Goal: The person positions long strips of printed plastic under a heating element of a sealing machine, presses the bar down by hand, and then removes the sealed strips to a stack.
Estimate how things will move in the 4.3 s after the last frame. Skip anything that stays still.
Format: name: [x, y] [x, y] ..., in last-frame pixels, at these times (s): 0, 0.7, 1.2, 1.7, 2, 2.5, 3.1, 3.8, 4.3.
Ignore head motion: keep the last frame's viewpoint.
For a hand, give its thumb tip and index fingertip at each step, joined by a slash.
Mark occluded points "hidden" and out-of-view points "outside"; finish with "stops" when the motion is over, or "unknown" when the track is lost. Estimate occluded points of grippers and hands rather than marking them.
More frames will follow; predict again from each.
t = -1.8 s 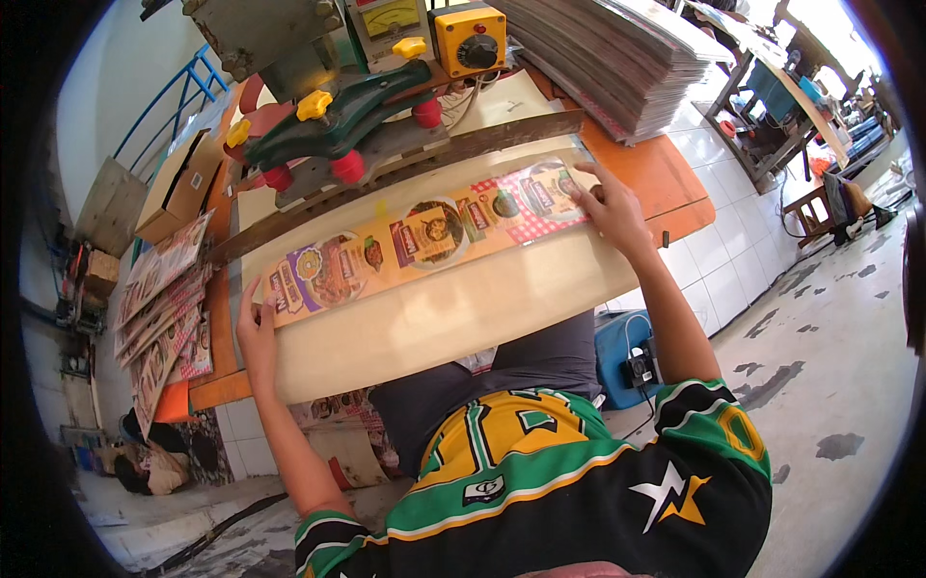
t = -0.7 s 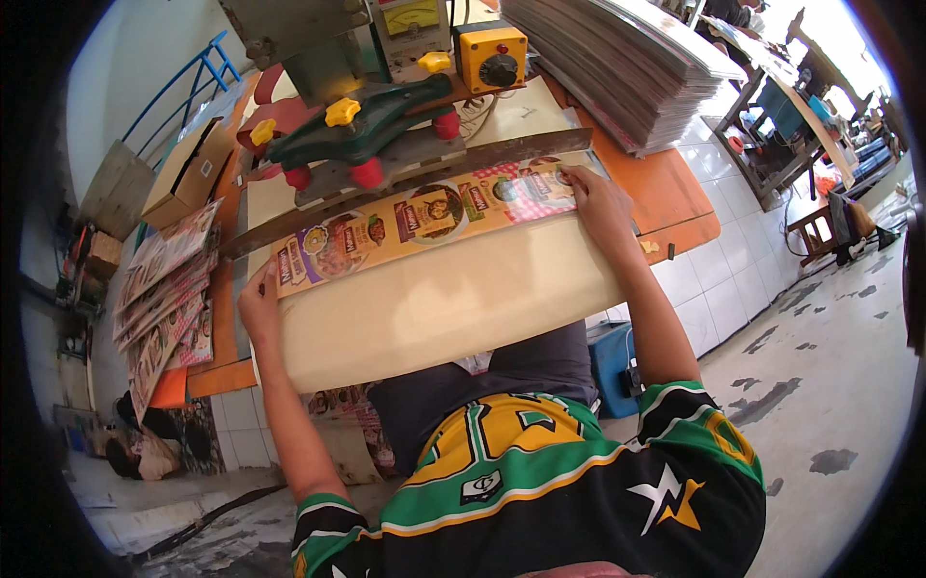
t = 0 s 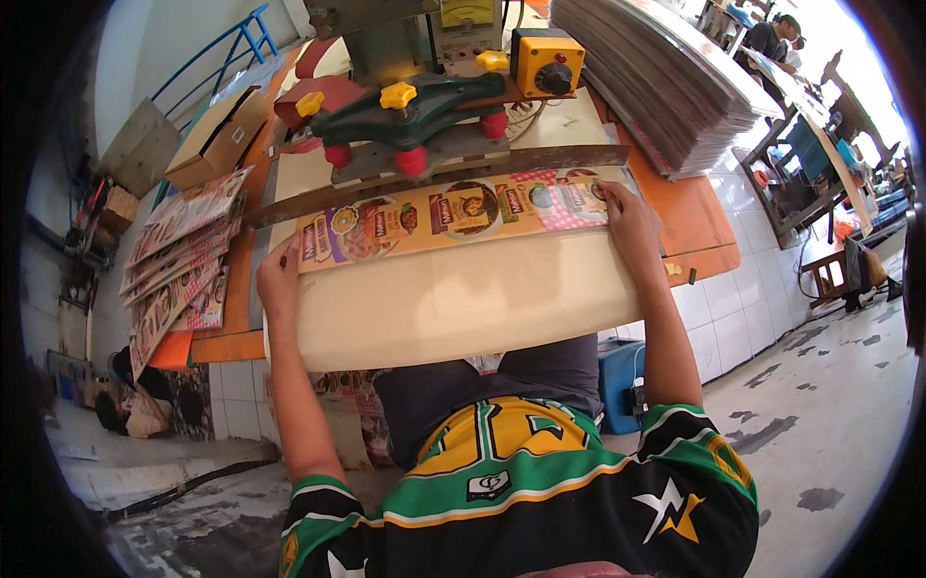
left hand: [297, 240]/[296, 233] [299, 238]/[298, 233] [297, 242]/[296, 236] [296, 239]/[295, 233] [295, 239]/[294, 233] [297, 261]/[294, 248] [310, 276]/[301, 258] stops

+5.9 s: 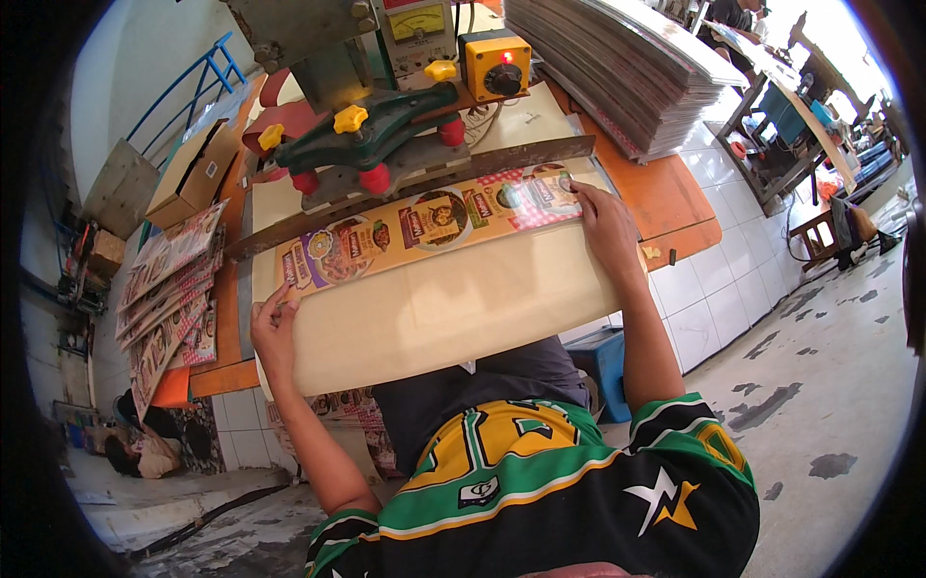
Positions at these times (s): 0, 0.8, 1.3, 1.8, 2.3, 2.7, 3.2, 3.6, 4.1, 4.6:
printed orange strip in clear plastic: [427, 223] [428, 221] [427, 223] [427, 223] [429, 223] [428, 225] [431, 224] [418, 229] [401, 238] [395, 267]
left hand: [294, 301]/[284, 285] [283, 262]/[278, 247] [281, 264]/[278, 247] [281, 264]/[277, 247] [281, 264]/[274, 248] [277, 266]/[269, 250] [270, 266]/[253, 245] [239, 269]/[224, 256] [210, 287]/[196, 284] [367, 275]/[345, 244]
right hand: [584, 196]/[578, 186] [566, 178]/[563, 169] [566, 177]/[561, 170] [566, 177]/[561, 170] [571, 175]/[567, 153] [575, 176]/[570, 150] [587, 172]/[573, 173] [580, 183]/[569, 180] [561, 204]/[551, 198] [510, 271]/[497, 257]

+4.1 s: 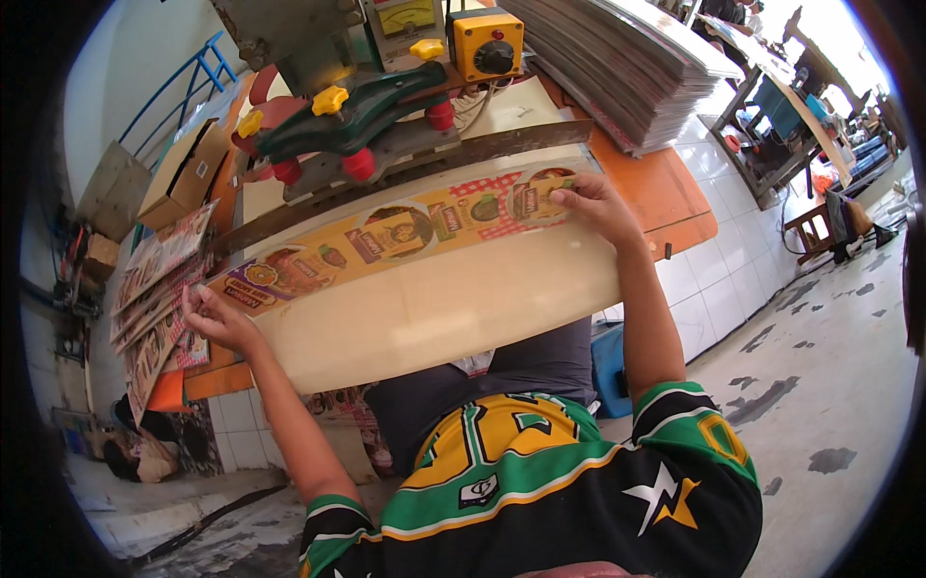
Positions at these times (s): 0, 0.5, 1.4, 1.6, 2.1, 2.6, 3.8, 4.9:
printed orange strip in clear plastic: [391, 236] [384, 266] [356, 296] [356, 296] [357, 300] [357, 306] [352, 295] [603, 272]
left hand: [201, 290]/[187, 287] [355, 274]/[332, 243] [493, 291]/[493, 277] [489, 291]/[486, 281] [500, 289]/[488, 283] [503, 290]/[486, 287] [465, 267]/[477, 267] [126, 425]/[123, 411]
right hand: [553, 198]/[543, 192] [502, 267]/[488, 253] [473, 303]/[456, 290] [470, 302]/[453, 288] [471, 304]/[458, 291] [470, 305]/[459, 296] [466, 296]/[447, 285] [762, 212]/[752, 193]

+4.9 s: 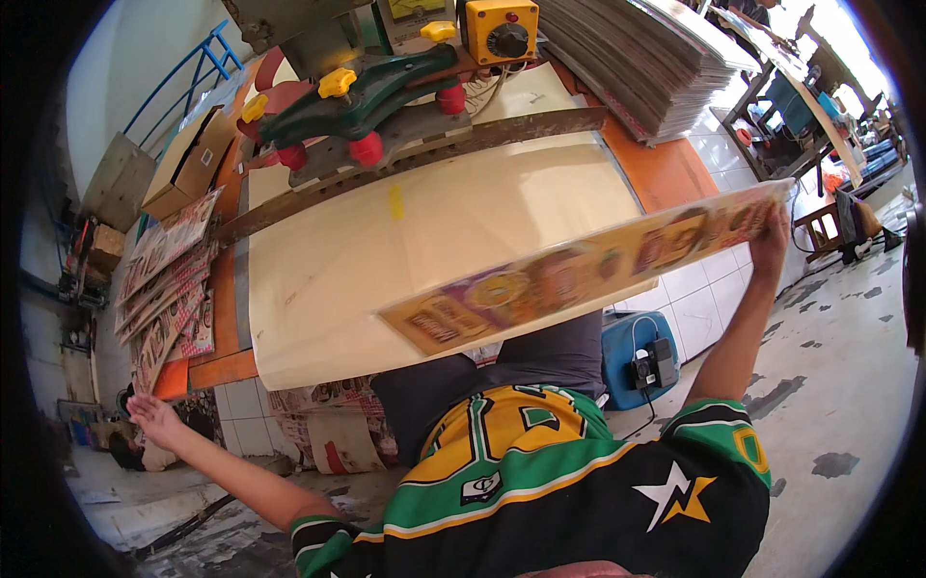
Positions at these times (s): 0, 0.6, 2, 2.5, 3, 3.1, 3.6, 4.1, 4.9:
printed orange strip in clear plastic: [615, 262] [677, 219] [366, 338] [349, 340] [203, 291] [162, 271] [162, 241] [160, 245] [167, 238]
left hand: [130, 415]/[127, 401] [152, 441]/[150, 423] [355, 404]/[347, 338] [327, 382]/[331, 343] [204, 329]/[197, 309] [158, 305]/[160, 290] [143, 262]/[148, 261] [146, 262]/[152, 266] [155, 262]/[138, 265]
right hand: [776, 208]/[765, 187] [786, 227]/[778, 212] [578, 249]/[545, 241] [548, 280]/[514, 270] [538, 276]/[527, 279] stops

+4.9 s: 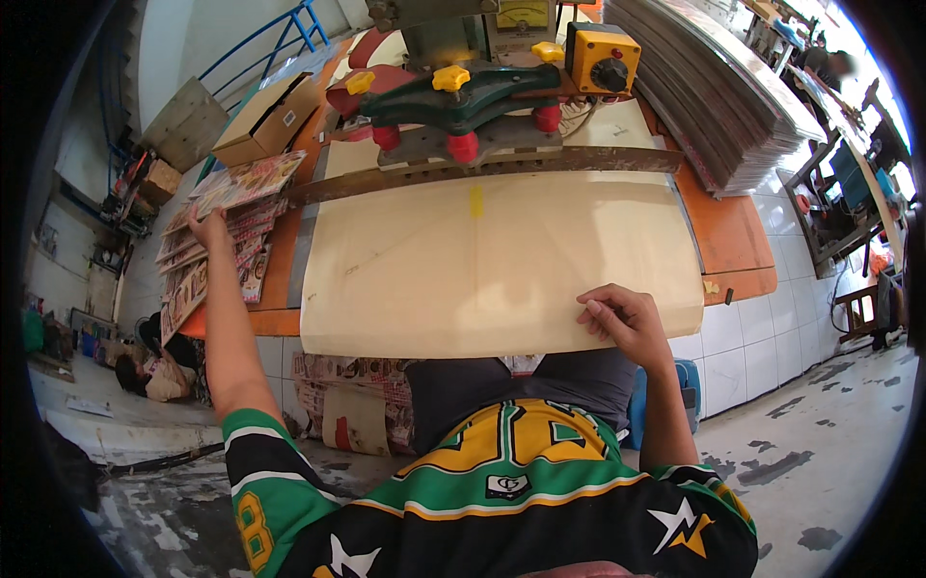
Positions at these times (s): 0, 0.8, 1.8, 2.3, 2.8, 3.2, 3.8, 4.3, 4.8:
printed orange strip in clear plastic: hidden hidden hidden [738, 56] [738, 56] [735, 46] [748, 36] [803, 106] [719, 174]
left hand: [214, 207]/[195, 206] [225, 199]/[212, 201] [224, 236]/[204, 229] [307, 317]/[302, 297] [357, 306]/[351, 289] [359, 306]/[354, 290] [361, 307]/[360, 294] [361, 303]/[361, 292] [338, 315]/[375, 285]

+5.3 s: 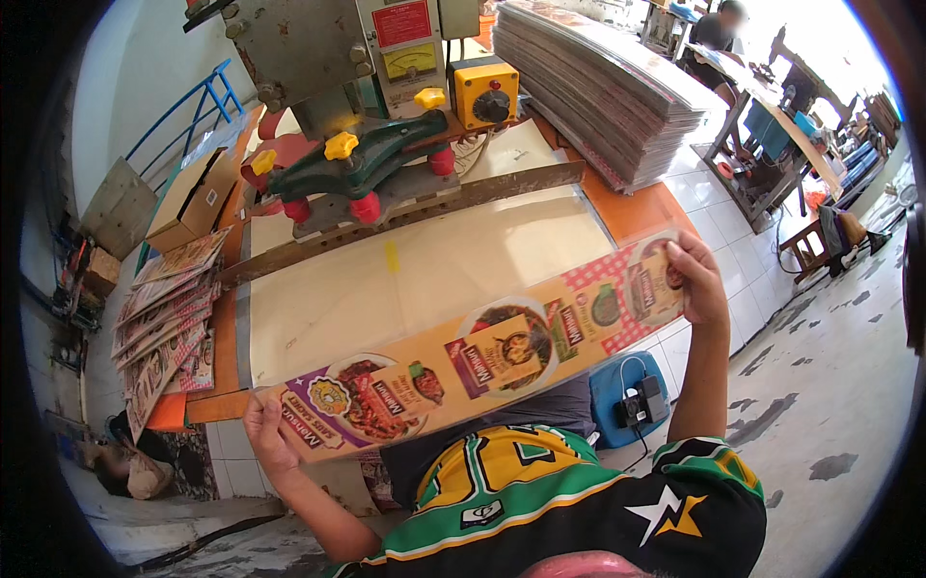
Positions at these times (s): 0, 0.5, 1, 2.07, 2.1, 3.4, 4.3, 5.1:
printed orange strip in clear plastic: [489, 354] [449, 379] [456, 393] [428, 305] [428, 304] [417, 262] stops
left hand: [267, 401]/[276, 391] [233, 409]/[248, 394] [229, 413]/[248, 417] [266, 350]/[254, 332] [267, 347]/[254, 328] [269, 299]/[266, 296] stops
right hand: [673, 247]/[657, 240] [620, 250]/[593, 252] [616, 255]/[599, 266] [577, 257]/[577, 248] [574, 255]/[576, 242] [557, 217]/[554, 208] stops

